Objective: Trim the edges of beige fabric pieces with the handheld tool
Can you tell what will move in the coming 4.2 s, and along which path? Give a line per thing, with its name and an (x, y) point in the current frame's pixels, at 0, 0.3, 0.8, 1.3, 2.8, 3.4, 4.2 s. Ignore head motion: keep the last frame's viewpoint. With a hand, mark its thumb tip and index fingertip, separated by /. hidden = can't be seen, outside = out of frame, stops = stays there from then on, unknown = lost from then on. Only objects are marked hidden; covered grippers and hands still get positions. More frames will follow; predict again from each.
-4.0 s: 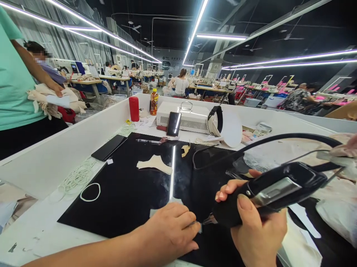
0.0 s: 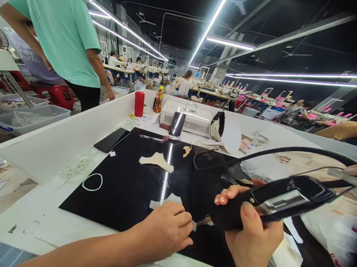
black handheld hot-knife cutter: (273, 202) (271, 203) (268, 202) (269, 203) (272, 206) (270, 207) (213, 179)
thin translucent fabric piece: (173, 203) (173, 203) (173, 203) (173, 202) hidden (180, 207) (165, 214)
right hand: (241, 198)/(254, 184) (239, 194)/(254, 182) (239, 195)/(252, 183) (240, 197)/(252, 185) (242, 198)/(255, 185) (239, 201)/(251, 186) (185, 182)/(197, 168)

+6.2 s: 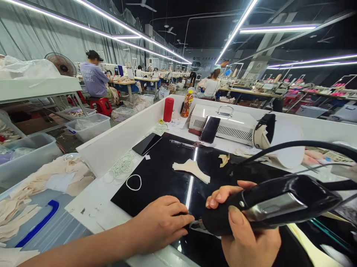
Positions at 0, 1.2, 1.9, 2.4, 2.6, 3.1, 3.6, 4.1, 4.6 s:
black handheld hot-knife cutter: (268, 205) (301, 201) (295, 207) (285, 210) (280, 206) (351, 221) (341, 215) (329, 218) (334, 228)
thin translucent fabric piece: (198, 228) (213, 225) (210, 227) (205, 227) (204, 226) (215, 223) (211, 223) (211, 230) (212, 231)
left hand: (190, 232)/(196, 222) (201, 243)/(223, 217) (197, 246)/(224, 218) (196, 247)/(224, 217) (197, 248)/(223, 218) (197, 221)/(194, 219) (211, 221)/(214, 211) outside/(225, 225) outside/(226, 224)
right hand: (229, 199)/(240, 187) (255, 190)/(272, 181) (254, 197)/(268, 187) (243, 202)/(256, 187) (240, 198)/(252, 187) (288, 199)/(313, 196) (280, 197)/(301, 192) (270, 201)/(291, 195) (278, 208)/(295, 200)

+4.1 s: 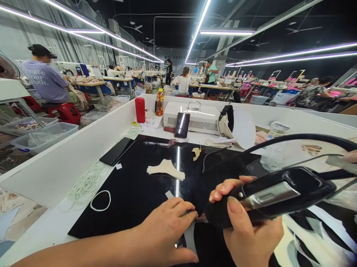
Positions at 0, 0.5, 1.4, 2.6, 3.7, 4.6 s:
black handheld hot-knife cutter: (268, 197) (271, 206) (278, 232) (280, 219) (284, 223) (311, 221)
thin translucent fabric piece: (190, 228) (190, 229) (190, 231) (200, 229) (202, 225) (196, 233)
left hand: outside/(201, 219) outside/(202, 218) outside/(201, 218) (195, 236)/(200, 235) (197, 266)/(209, 242) outside/(206, 238)
right hand: (227, 191)/(242, 181) (233, 198)/(245, 186) (240, 220)/(250, 203) (236, 211)/(250, 197) (240, 214)/(254, 199) (261, 204)/(280, 194)

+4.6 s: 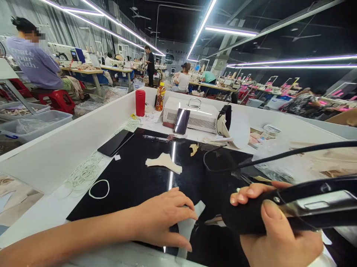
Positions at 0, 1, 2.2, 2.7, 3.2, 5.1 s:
black handheld hot-knife cutter: (296, 208) (289, 191) hidden (321, 191) stops
thin translucent fabric piece: (190, 221) (189, 219) (190, 213) (190, 203) (174, 182) hidden
left hand: (194, 255)/(199, 225) (191, 261)/(202, 218) (181, 216)/(185, 206) (183, 208)/(185, 205) (179, 183)/(177, 172) (188, 202)/(192, 207)
right hand: (254, 193)/(271, 186) (246, 181)/(262, 175) unknown

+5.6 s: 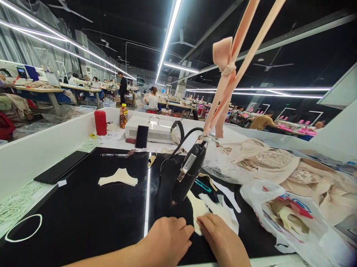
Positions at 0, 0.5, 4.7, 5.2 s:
thin translucent fabric piece: (198, 211) (199, 213) (134, 221) (139, 220)
left hand: (189, 244)/(187, 236) (192, 244)/(192, 221) (136, 224)/(139, 223) (131, 224)/(138, 224)

